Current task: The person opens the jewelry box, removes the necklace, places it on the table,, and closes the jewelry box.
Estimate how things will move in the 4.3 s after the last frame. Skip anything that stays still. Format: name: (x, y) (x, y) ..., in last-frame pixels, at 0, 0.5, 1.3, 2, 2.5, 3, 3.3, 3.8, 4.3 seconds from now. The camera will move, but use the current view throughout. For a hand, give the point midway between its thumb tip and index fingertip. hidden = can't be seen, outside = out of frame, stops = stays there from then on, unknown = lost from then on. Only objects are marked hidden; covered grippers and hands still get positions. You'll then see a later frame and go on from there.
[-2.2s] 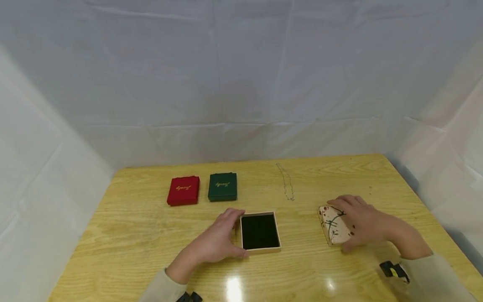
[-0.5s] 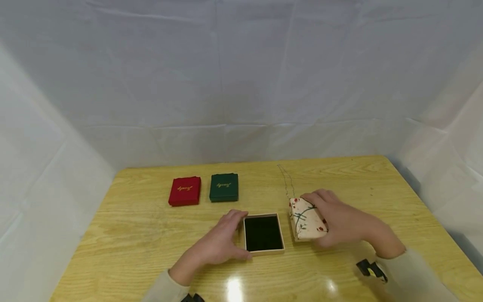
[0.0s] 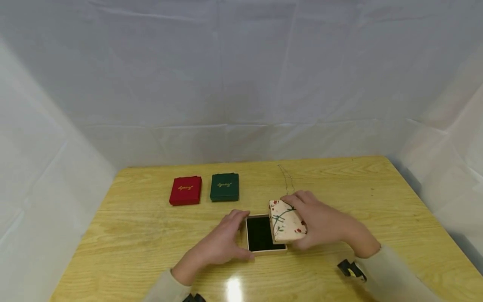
cream floral box lid: (288, 221) (269, 226) (263, 229) (262, 230) (263, 232) stops
cream box base with black lining: (266, 234) (262, 239) (263, 251) (262, 253) stops
right hand: (279, 217) (261, 223) (254, 226) (255, 228) (255, 229) (255, 230) (252, 233) (262, 230) (264, 231)

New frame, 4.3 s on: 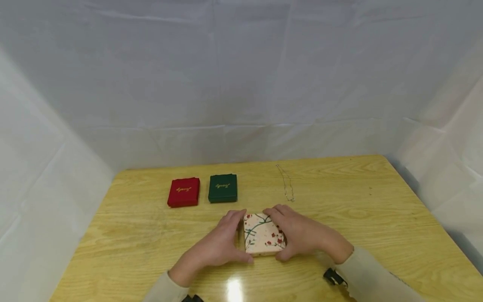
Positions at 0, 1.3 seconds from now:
cream floral box lid: (264, 233) (269, 197)
cream box base with black lining: (264, 254) (269, 216)
left hand: (245, 229) (236, 221)
right hand: (262, 231) (268, 196)

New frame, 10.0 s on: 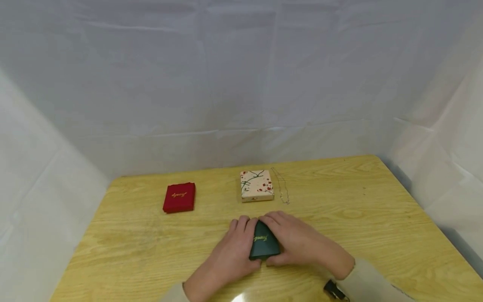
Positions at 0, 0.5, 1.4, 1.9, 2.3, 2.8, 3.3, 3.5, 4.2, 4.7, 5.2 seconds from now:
green box base with black lining: (263, 258) (261, 256) (259, 252) (259, 253) (257, 249) stops

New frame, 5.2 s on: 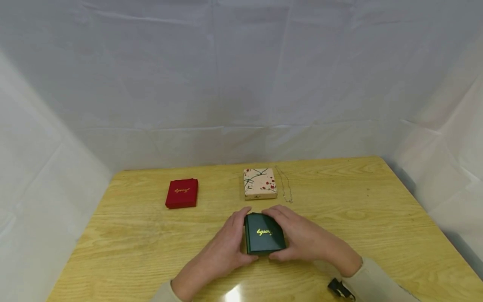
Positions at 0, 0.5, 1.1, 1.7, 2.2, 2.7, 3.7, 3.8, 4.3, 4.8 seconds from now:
green box lid with gold lettering: (266, 232) (266, 232) (266, 231) (271, 230) (283, 226) (300, 226) (325, 233) (327, 234) (330, 236) (331, 237)
green box base with black lining: (259, 245) (259, 244) (259, 242) (257, 238) (260, 235) (260, 236) (261, 240) stops
left hand: (248, 229) (248, 229) (248, 229) (247, 229) (247, 230) (246, 233) (247, 239) stops
right hand: (259, 230) (259, 230) (259, 229) (263, 228) (275, 225) (290, 223) (313, 230) (315, 230) (319, 235) (320, 235)

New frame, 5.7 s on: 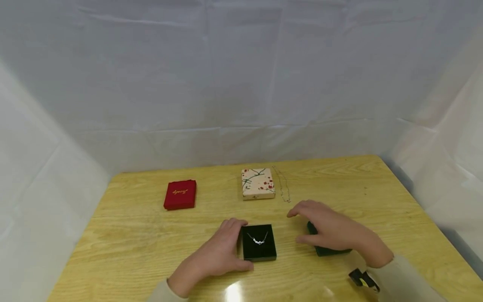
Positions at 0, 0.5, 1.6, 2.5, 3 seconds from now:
right hand: (283, 225) (262, 229) (263, 231) (263, 232) (257, 227)

